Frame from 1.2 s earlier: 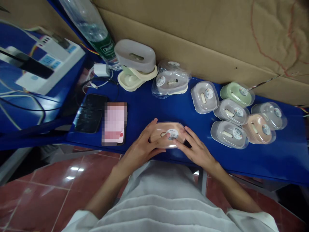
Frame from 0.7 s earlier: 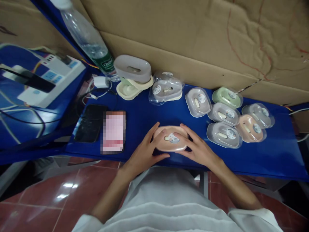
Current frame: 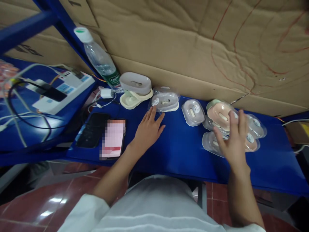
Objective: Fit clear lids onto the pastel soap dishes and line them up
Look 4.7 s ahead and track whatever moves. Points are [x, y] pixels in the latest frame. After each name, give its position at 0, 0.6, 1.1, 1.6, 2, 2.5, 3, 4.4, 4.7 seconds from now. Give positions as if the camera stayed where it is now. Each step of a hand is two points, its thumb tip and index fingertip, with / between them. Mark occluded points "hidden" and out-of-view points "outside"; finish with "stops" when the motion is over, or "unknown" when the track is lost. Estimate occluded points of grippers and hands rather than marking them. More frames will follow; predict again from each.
clear oval lid with sticker: [157, 103] [155, 126] [146, 128] [143, 127] [143, 127] [143, 127] [141, 128] [182, 145] [255, 130]
gray-lilac soap dish tray: [167, 101] [165, 103] [167, 102] [188, 149] [188, 146] [170, 142] [169, 146] [182, 148] [254, 132]
cream soap dish base: [169, 108] [169, 108] [169, 108] [166, 113] [172, 140] hidden hidden hidden hidden
left hand: [163, 125]/[163, 114] [157, 137]/[152, 123] [147, 142]/[147, 126] [161, 129]/[171, 120] [176, 160]/[183, 157] [161, 153]/[166, 140] [153, 147]/[157, 135] [168, 162]/[168, 136] [167, 154]/[170, 137]
right hand: [212, 129]/[230, 112] [175, 118]/[163, 105] [171, 114]/[171, 109] [188, 162]/[185, 153] [189, 159]/[188, 148] [170, 158]/[163, 151] [171, 162]/[163, 154] [186, 159]/[187, 144] [242, 146]/[273, 135]

